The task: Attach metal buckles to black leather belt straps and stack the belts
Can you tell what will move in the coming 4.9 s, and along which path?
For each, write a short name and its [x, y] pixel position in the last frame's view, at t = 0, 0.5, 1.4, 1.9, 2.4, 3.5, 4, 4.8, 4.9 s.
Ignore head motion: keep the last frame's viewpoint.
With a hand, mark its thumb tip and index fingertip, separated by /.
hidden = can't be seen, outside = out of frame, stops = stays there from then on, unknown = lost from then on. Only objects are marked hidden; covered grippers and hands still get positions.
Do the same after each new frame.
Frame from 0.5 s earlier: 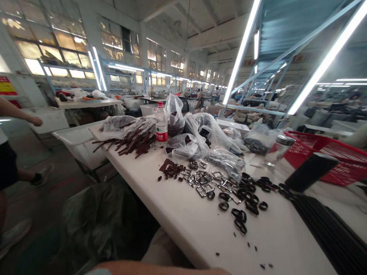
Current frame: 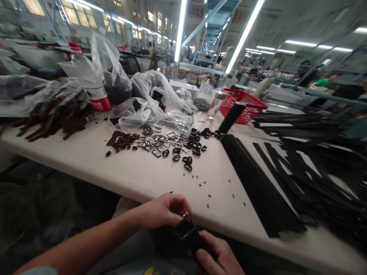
black leather belt strap: [192, 241] [247, 229] [219, 169] [221, 165] [212, 165] [205, 168] [206, 169] [211, 169] [211, 170]
metal belt buckle: [185, 226] [193, 235] [219, 199] [223, 194] [212, 193] [210, 193] [210, 196] [217, 202] [218, 204]
black keeper loop: hidden [225, 228] [221, 178] [223, 174] [213, 174] [207, 175] [208, 176] [213, 179] [213, 180]
black keeper loop: hidden hidden hidden hidden [188, 163] [208, 185] [209, 188] [212, 191] [213, 191]
left hand: [190, 226]/[189, 217] [196, 242]/[196, 251] [226, 208]/[219, 211] [190, 178]/[191, 178] [189, 166]/[186, 169] [205, 189]/[207, 182] [206, 191]/[207, 188] [212, 197]/[203, 190] [215, 200]/[208, 185]
right hand: [196, 249]/[191, 252] [245, 223]/[254, 214] [221, 197]/[209, 192] [221, 188]/[216, 187] [213, 189]/[205, 191] [206, 191]/[201, 193] [207, 190]/[202, 194] [215, 196]/[209, 198] [217, 197]/[211, 201]

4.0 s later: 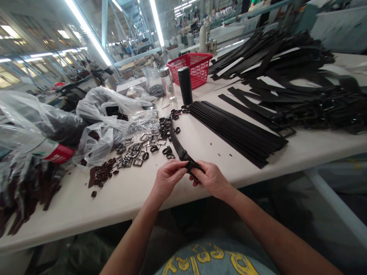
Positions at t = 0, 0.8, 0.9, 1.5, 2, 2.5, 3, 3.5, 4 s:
black leather belt strap: [179, 150] [183, 147] [183, 149] [170, 154] [146, 154] [167, 157] [173, 158] [238, 95] [257, 95]
metal belt buckle: [195, 170] [201, 172] [202, 173] [200, 176] [201, 178] [202, 179] [202, 181] [266, 119] hidden
black keeper loop: [183, 155] [188, 155] [188, 156] [182, 164] hidden hidden hidden hidden hidden
black keeper loop: [189, 165] [193, 166] [193, 166] [189, 168] [190, 169] [192, 170] [194, 173] hidden hidden
left hand: [187, 169]/[188, 165] [194, 171]/[187, 169] [196, 172]/[188, 162] [176, 155]/[188, 157] [191, 165]/[197, 165] [187, 169]/[196, 160] [200, 173]/[202, 162] [189, 169]/[190, 160] [195, 172]/[199, 166]
right hand: [188, 168]/[189, 173] [196, 168]/[194, 173] [197, 168]/[196, 174] [193, 173]/[192, 177] [191, 174]/[186, 173] [192, 172]/[190, 174] [197, 177]/[191, 172] [261, 112]/[257, 118] [235, 119]/[235, 118]

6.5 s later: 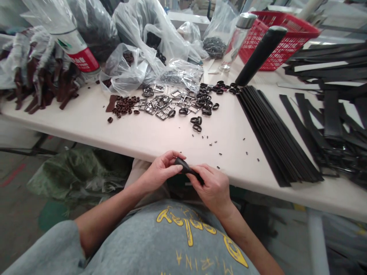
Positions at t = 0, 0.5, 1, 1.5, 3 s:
black leather belt strap: [192, 172] [202, 169] [228, 158] [228, 160] [223, 159]
black keeper loop: [178, 162] [189, 177] hidden hidden [212, 141]
left hand: [182, 167]/[185, 160] [188, 180]/[189, 180] unknown
right hand: [190, 171]/[190, 171] [200, 167]/[199, 168] [224, 158]/[225, 159] [223, 159]/[223, 159] [219, 155]/[217, 158]

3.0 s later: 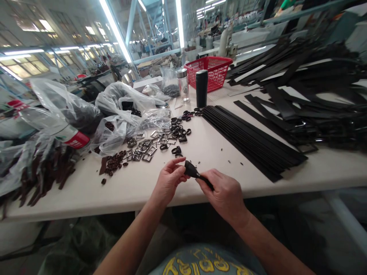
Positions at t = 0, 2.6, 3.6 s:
black leather belt strap: [204, 180] [215, 195] [199, 188]
metal belt buckle: hidden [149, 152] [182, 176]
left hand: [186, 167]/[184, 162] [153, 148]/[152, 151] [176, 173]/[176, 177]
right hand: [199, 177]/[200, 181] [209, 193]/[212, 203] [200, 191]/[201, 201]

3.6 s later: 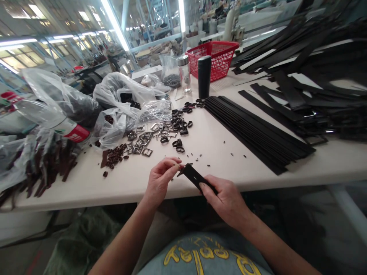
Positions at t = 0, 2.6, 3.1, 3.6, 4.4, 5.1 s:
black leather belt strap: [201, 181] hidden [182, 202] [211, 197] [190, 150] [197, 137]
metal belt buckle: [183, 169] hidden hidden hidden [195, 181] [205, 165]
black keeper loop: hidden hidden hidden hidden [192, 160] [198, 142]

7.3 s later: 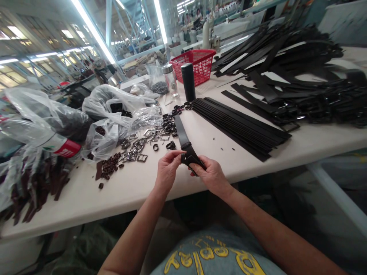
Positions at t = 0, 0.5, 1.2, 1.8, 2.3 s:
black leather belt strap: [183, 139] [182, 140] [186, 140] [181, 145] [168, 144]
metal belt buckle: [195, 163] [196, 164] [199, 167] [202, 170] hidden
black keeper loop: [184, 157] [190, 159] [198, 161] [192, 161] hidden
left hand: [183, 155]/[185, 155] [188, 158]/[187, 156] [192, 166]/[198, 163] [172, 148]/[183, 147] [185, 154]/[189, 152]

